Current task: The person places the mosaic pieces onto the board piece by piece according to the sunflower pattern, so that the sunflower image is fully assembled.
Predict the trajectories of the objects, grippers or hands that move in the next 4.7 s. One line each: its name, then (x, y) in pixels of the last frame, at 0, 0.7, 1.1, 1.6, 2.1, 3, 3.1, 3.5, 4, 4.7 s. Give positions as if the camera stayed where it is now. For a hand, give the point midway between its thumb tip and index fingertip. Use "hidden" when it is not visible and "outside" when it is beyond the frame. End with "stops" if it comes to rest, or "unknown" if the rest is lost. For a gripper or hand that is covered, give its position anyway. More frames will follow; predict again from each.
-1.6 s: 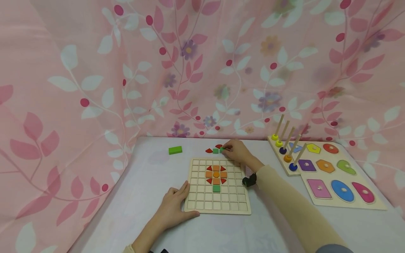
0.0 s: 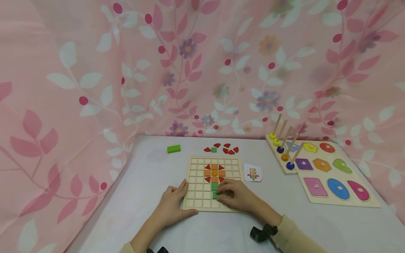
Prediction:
green square tile: (214, 150) (214, 150) (214, 150) (214, 150) (214, 150) (214, 150) (214, 150) (214, 150) (215, 150) (216, 197)
right hand: (215, 199) (214, 200) (214, 199) (214, 199) (214, 197) (213, 150) (212, 149) (212, 151) (213, 152) (215, 201)

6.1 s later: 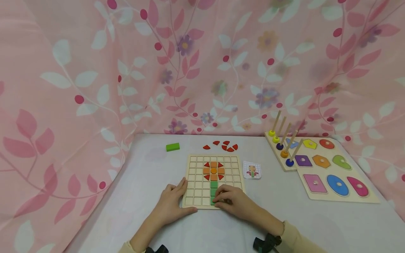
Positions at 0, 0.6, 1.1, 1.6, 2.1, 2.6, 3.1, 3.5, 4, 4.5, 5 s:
red quarter-circle tile: (235, 147) (235, 147) (235, 147) (235, 147) (236, 147) (237, 146) (231, 160) (227, 178) (224, 185) stops
right hand: (212, 207) (212, 204) (234, 160) (235, 148) (234, 148) (235, 147) (230, 162) (224, 180) (223, 188) stops

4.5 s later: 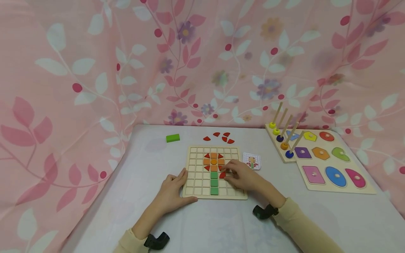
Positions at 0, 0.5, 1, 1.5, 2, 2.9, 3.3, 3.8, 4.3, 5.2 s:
red quarter-circle tile: (227, 134) (227, 134) (227, 134) (227, 134) (227, 134) (227, 135) (222, 136) (220, 136) (223, 136) (230, 169)
right hand: (221, 176) (221, 178) (221, 177) (223, 173) (234, 145) (226, 135) (227, 136) (219, 137) (221, 137) (226, 172)

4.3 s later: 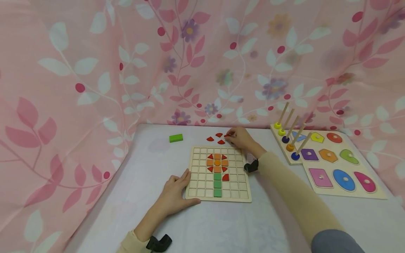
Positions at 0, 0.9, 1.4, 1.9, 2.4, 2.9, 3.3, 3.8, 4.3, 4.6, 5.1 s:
red quarter-circle tile: (227, 136) (233, 171) (234, 176) stops
right hand: (225, 137) (230, 174) (231, 179) (231, 180) (229, 178) (230, 178) (230, 177) (230, 174) (238, 146) (236, 140) (234, 138)

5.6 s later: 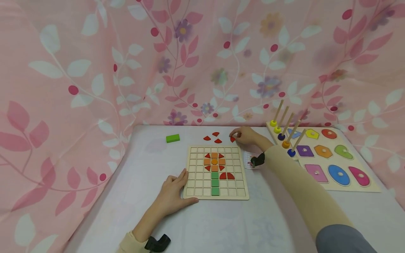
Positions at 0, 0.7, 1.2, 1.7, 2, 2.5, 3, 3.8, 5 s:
red quarter-circle tile: (232, 140) (232, 137) (233, 138) (232, 162) (229, 175) (226, 180) (225, 182) (223, 184) (224, 179)
right hand: (233, 138) (230, 138) (230, 140) (229, 165) (225, 178) (222, 182) (221, 184) (222, 188) (224, 184)

